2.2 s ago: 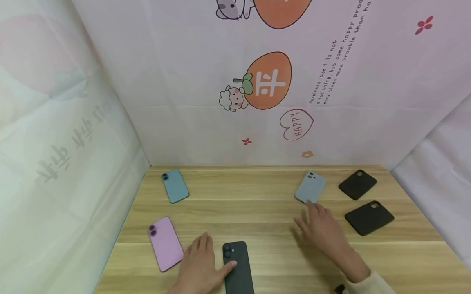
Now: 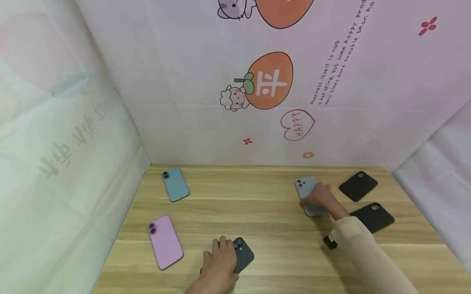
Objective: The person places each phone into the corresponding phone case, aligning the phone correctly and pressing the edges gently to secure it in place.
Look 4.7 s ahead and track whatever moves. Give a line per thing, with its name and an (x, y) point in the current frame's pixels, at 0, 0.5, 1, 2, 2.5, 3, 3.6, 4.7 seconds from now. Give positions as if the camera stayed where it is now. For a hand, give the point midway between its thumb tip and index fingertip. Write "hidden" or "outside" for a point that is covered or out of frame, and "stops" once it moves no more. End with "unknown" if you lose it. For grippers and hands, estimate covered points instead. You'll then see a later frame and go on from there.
black phone: (231, 260) (230, 258) (230, 257) (227, 237) (235, 235) (235, 236) (240, 240) (240, 237)
light blue phone case: (311, 197) (310, 198) (308, 201) (291, 205) (273, 211) (253, 220) (241, 227) (239, 235)
left hand: (237, 264) (239, 259) (237, 258) (233, 220) (240, 218) (244, 213) (244, 213) (247, 219)
right hand: (315, 197) (314, 197) (315, 196) (293, 198) (276, 206) (257, 213) (246, 217) (258, 200)

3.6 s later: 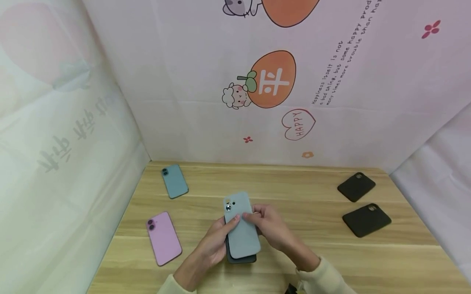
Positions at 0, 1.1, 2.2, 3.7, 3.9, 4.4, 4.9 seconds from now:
light blue phone case: (241, 225) (239, 233) (240, 239) (238, 235) (239, 235) (242, 230) (236, 219)
left hand: (244, 211) (247, 217) (250, 222) (247, 220) (248, 219) (243, 216) (234, 207)
right hand: (246, 216) (259, 199) (247, 208) (244, 207) (246, 207) (250, 203) (248, 217)

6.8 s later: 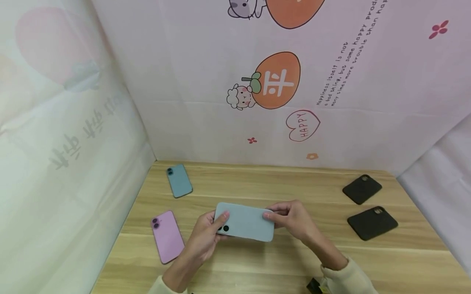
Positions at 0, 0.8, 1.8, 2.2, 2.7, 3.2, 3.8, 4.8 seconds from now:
light blue phone case: (244, 222) (246, 223) (241, 216) (241, 216) (241, 216) (242, 219) (249, 241) (251, 236)
left hand: (235, 212) (236, 212) (232, 207) (231, 206) (231, 207) (232, 208) (244, 224) (245, 235)
right hand: (268, 215) (270, 216) (265, 228) (263, 230) (262, 229) (264, 225) (259, 237) (262, 240)

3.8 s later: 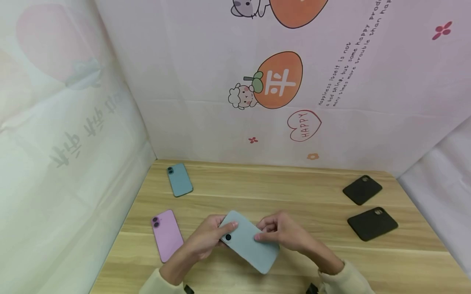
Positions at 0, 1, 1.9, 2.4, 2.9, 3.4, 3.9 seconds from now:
left hand: (245, 224) (246, 234) (247, 246) (246, 241) (244, 243) (234, 233) (190, 222)
right hand: (260, 237) (263, 240) (264, 253) (264, 252) (263, 252) (269, 245) (315, 223)

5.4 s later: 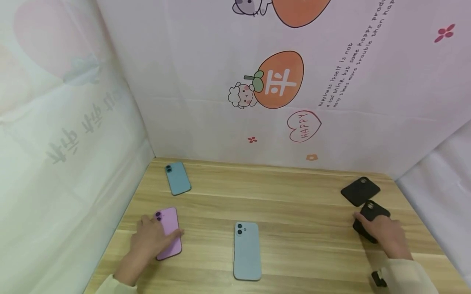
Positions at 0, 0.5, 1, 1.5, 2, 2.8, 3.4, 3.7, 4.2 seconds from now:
pink phone: (168, 233) (166, 233) (167, 233) (166, 232) (165, 230) (194, 221) (215, 221) (225, 220) (233, 221)
black phone case: (372, 221) (373, 225) (375, 227) (374, 224) (371, 222) (343, 211) (306, 203) (288, 209) (265, 215)
left hand: (172, 228) (171, 231) (171, 232) (171, 229) (171, 220) (203, 211) (224, 211) (233, 209) (241, 208)
right hand: (373, 222) (376, 225) (377, 230) (380, 225) (376, 219) (348, 207) (308, 200) (290, 206) (268, 212)

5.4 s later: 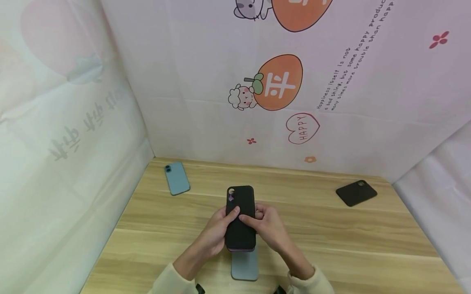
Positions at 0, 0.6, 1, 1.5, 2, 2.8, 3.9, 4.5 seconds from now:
black phone case: (241, 217) (238, 219) (239, 224) (244, 229) (243, 231) (243, 230) (245, 231) (241, 221)
left hand: (246, 204) (245, 206) (248, 212) (253, 217) (253, 218) (252, 217) (249, 216) (241, 210)
right hand: (245, 214) (257, 208) (260, 196) (253, 198) (252, 200) (259, 205) (260, 206) (253, 217)

